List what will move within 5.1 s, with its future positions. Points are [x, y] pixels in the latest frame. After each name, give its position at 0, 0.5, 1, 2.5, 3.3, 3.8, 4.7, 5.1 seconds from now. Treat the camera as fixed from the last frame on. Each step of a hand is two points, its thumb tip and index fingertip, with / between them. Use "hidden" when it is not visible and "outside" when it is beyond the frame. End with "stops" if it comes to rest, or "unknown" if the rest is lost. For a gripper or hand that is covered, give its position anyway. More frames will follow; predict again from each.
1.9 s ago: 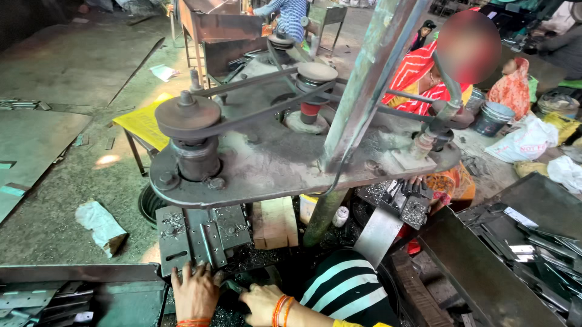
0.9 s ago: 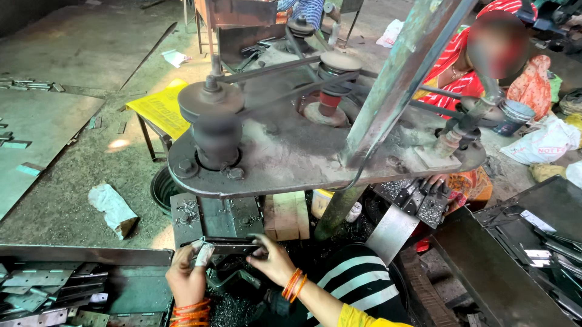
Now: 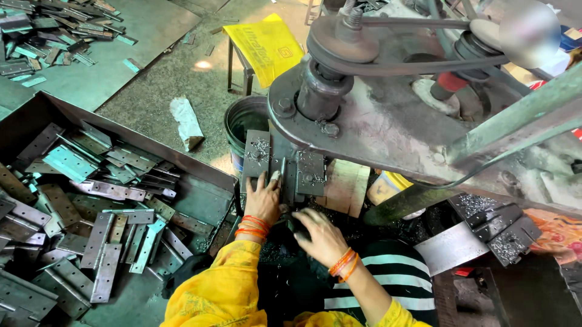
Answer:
steel hinge: [282, 177] [284, 173] [279, 171] [276, 157] [269, 165] [269, 166] [280, 146] [280, 146]
bent metal lever with black grip: [293, 224] [294, 237] [290, 245] [286, 238] [278, 242] [279, 236] [279, 228] [272, 229]
left hand: [284, 209]/[277, 182] [288, 200]/[279, 178] [279, 200]/[273, 181] [275, 181]/[271, 175] [268, 189]/[263, 174] [273, 179]/[265, 162] [211, 215]/[202, 198] [175, 275]/[154, 267]
right hand: [298, 238]/[297, 215] [301, 273]/[300, 253] [296, 284]/[295, 260] [293, 276]/[293, 253] [288, 277]/[281, 265] [292, 269]/[287, 255] [296, 251]/[294, 234] [291, 252]/[291, 237]

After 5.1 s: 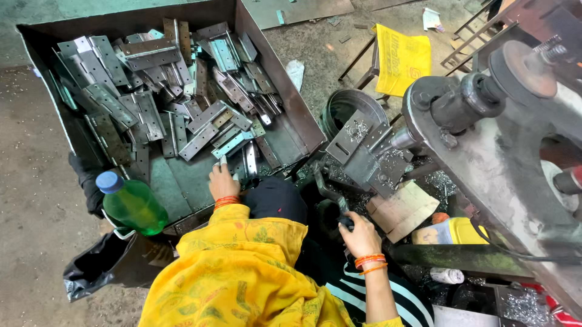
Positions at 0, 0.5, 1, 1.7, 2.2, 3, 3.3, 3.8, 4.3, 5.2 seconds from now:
steel hinge: [246, 163] [244, 163] [243, 157] [287, 131] [373, 151] [381, 144] [381, 146] [388, 143] [386, 148] [381, 146]
bent metal lever with black grip: [335, 197] [337, 198] [341, 203] [344, 201] [350, 207] [349, 218] [346, 219] [344, 225] [343, 232] [339, 221]
left hand: [232, 180]/[223, 162] [241, 176]/[236, 158] [252, 173]/[247, 153] [280, 142]/[276, 132] [350, 190]/[368, 174] [357, 188]/[370, 171] [355, 188]/[375, 174] [363, 179]/[365, 171] [373, 174]/[372, 170] [365, 170]/[370, 157]
right hand: [340, 225]/[346, 214] [341, 227]/[347, 216] [344, 230]/[349, 219] [343, 229]/[348, 219] [340, 231]/[349, 218] [337, 239]/[345, 224] [338, 243]/[348, 229] [334, 252]/[342, 236] [333, 254]/[341, 238] [327, 253]/[333, 236]

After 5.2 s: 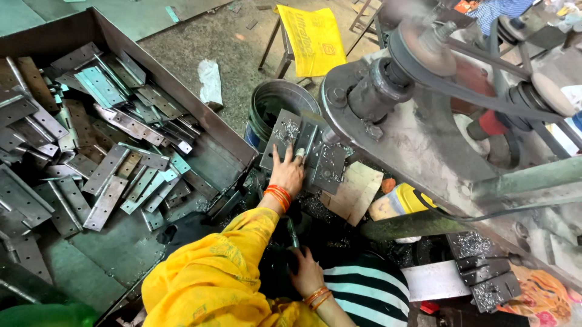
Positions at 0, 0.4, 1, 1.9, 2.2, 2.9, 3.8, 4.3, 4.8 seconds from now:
steel hinge: [309, 145] [311, 141] [305, 146] [305, 177] [316, 182] [300, 176] [305, 159] [304, 152] [310, 145]
bent metal lever with black grip: [293, 234] [299, 230] [293, 229] [305, 221] [303, 228] [303, 228] [299, 226] [292, 235] [295, 233]
left hand: [301, 175]/[302, 161] [304, 165]/[303, 150] [301, 173]/[296, 163] [302, 186]/[304, 173] [295, 170]/[296, 160] [293, 196]/[293, 182] [299, 186]/[294, 174] [297, 177]/[295, 168] [301, 169]/[301, 158]
right hand: [290, 272]/[292, 251] [297, 259]/[303, 239] [294, 258]/[297, 238] [310, 233]/[316, 217] [330, 201]/[337, 190] [304, 221]/[305, 207] [300, 256]/[304, 236] [289, 275]/[294, 250] [293, 265]/[297, 244]

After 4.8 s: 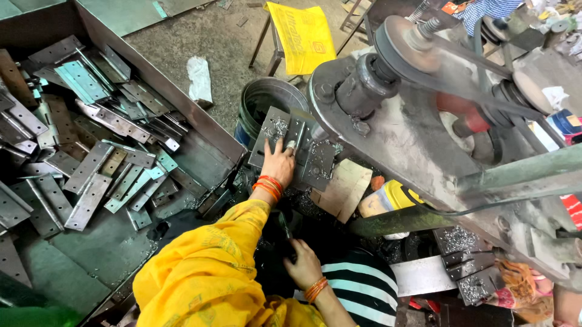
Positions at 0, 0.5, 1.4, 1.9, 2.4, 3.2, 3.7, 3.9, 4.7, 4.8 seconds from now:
steel hinge: [88, 202] [88, 202] [88, 202] [88, 202] [89, 201] [109, 236] [175, 177] [279, 171] [294, 148] [294, 149]
bent metal lever with black grip: [286, 227] [289, 222] [280, 230] [279, 215] [271, 209] [270, 209] [273, 208] [280, 214] [280, 228] [279, 232]
left hand: [290, 163]/[290, 152] [288, 168]/[290, 153] [293, 163]/[287, 148] [255, 161]/[250, 143] [122, 208]/[99, 186] [118, 235]/[91, 224] [177, 182]/[164, 162] [258, 165]/[260, 146] [277, 182]/[281, 164] [278, 182]/[282, 164]
right hand: [284, 258]/[287, 238] [288, 248]/[291, 230] [278, 266]/[282, 243] [290, 242]/[292, 225] [287, 237]/[289, 224] [286, 240]/[289, 226] [283, 242]/[285, 229] [282, 244]/[285, 226] [276, 265]/[280, 243] [274, 268]/[278, 245]

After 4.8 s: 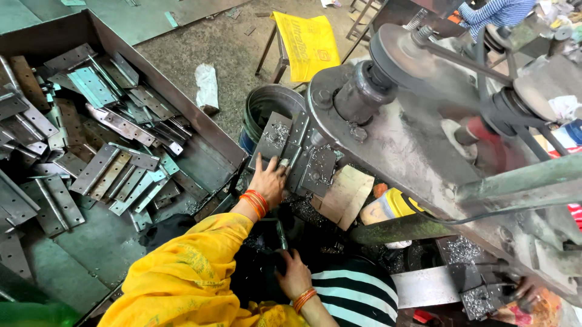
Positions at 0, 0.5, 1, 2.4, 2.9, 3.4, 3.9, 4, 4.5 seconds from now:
steel hinge: [296, 153] [290, 140] [290, 146] [294, 140] [298, 140] [289, 178] [299, 200] [303, 188] [292, 177]
bent metal lever with black grip: [281, 236] [284, 228] [284, 216] [285, 224] [284, 234] [286, 218] [295, 223] stops
left hand: [280, 186]/[285, 169] [288, 174]/[284, 163] [287, 169]/[286, 163] [294, 164]/[292, 148] [295, 162]/[292, 145] [280, 198]/[278, 190] [286, 186]/[286, 175] [288, 179]/[284, 171] [282, 168]/[282, 146]
right hand: [275, 271]/[280, 249] [284, 258]/[288, 236] [286, 244]/[290, 224] [285, 255]/[290, 236] [282, 266]/[285, 242] [284, 242]/[288, 227] [309, 215]/[316, 198] [316, 205]/[325, 186] [305, 202]/[305, 192]

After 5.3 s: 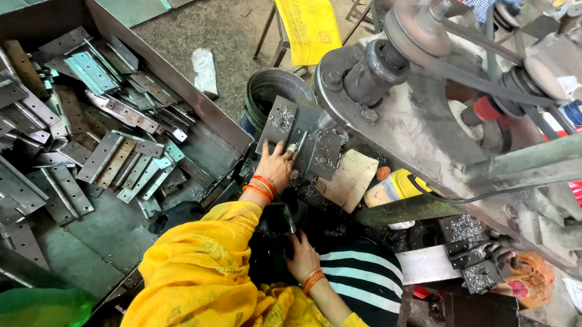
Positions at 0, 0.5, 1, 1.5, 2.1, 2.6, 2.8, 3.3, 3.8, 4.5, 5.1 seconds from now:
steel hinge: [299, 147] [296, 135] [296, 137] [294, 134] [296, 131] [300, 133] [298, 132] [301, 123] stops
bent metal lever with black grip: [290, 220] [290, 219] [290, 206] [287, 208] [283, 216] [281, 226] [282, 223] [285, 219] [283, 211] [267, 199] [276, 200]
left hand: [291, 174]/[287, 162] [289, 159]/[287, 149] [291, 160]/[287, 154] [289, 162]/[285, 156] [288, 163]/[286, 156] [293, 158]/[291, 154] [293, 167]/[290, 159] [296, 154]/[293, 138] [270, 144]/[266, 128] [183, 160]/[184, 151] [163, 154]/[164, 147]
right hand: [285, 255]/[288, 233] [287, 244]/[292, 221] [290, 234]/[294, 217] [287, 235]/[291, 214] [284, 253]/[287, 229] [281, 259]/[284, 237] [282, 257]/[286, 237] [283, 254]/[286, 231] [291, 234]/[294, 217] [290, 226]/[292, 212] [288, 230]/[291, 216]

